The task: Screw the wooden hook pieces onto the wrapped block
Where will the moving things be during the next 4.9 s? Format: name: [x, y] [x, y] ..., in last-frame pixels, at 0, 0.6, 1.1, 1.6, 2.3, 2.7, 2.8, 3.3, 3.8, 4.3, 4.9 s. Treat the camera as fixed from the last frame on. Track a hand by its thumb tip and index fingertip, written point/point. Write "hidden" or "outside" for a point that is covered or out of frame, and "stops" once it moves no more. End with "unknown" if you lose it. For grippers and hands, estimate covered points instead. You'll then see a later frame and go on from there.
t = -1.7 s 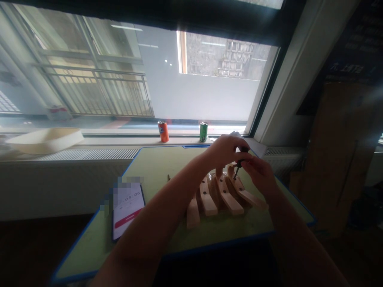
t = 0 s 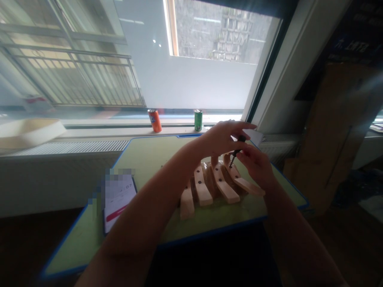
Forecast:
left hand: [248, 147]/[255, 130] [243, 142]/[244, 141] [244, 142]/[250, 139] [239, 141]/[244, 141] [241, 139]/[237, 138] [239, 138]/[236, 142] [239, 139]/[241, 139] [244, 139]/[228, 141] [242, 140]/[229, 140] [244, 144]/[240, 140] [241, 144]/[244, 145]

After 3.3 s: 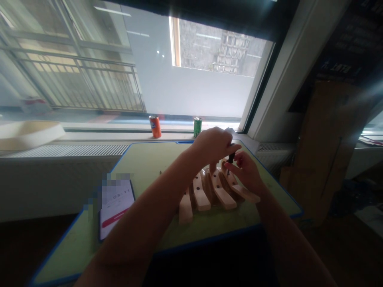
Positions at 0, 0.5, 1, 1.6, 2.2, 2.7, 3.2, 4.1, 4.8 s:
black-handled screwdriver: [230, 159] [228, 159] [232, 160] [232, 158] [232, 159] [233, 161] [252, 152] [237, 158] [236, 158]
small metal screw: [160, 172] [160, 172] [160, 172] [160, 172] [160, 172] [160, 172] [160, 172] hidden [166, 155]
left hand: [241, 148]/[226, 149] [239, 148]/[227, 148] [241, 152]/[238, 149] [239, 153]/[241, 154] [226, 164]/[225, 165] [236, 146]/[236, 145] [153, 83]/[131, 27] [172, 179]/[167, 176] [171, 159]/[171, 153]
right hand: [228, 165]/[234, 162] [226, 165]/[231, 160] [227, 165]/[232, 161] [229, 164]/[231, 159] [226, 165]/[229, 161] [224, 167]/[228, 163] [252, 154]/[244, 154] [238, 159]/[233, 161] [237, 159]/[233, 161]

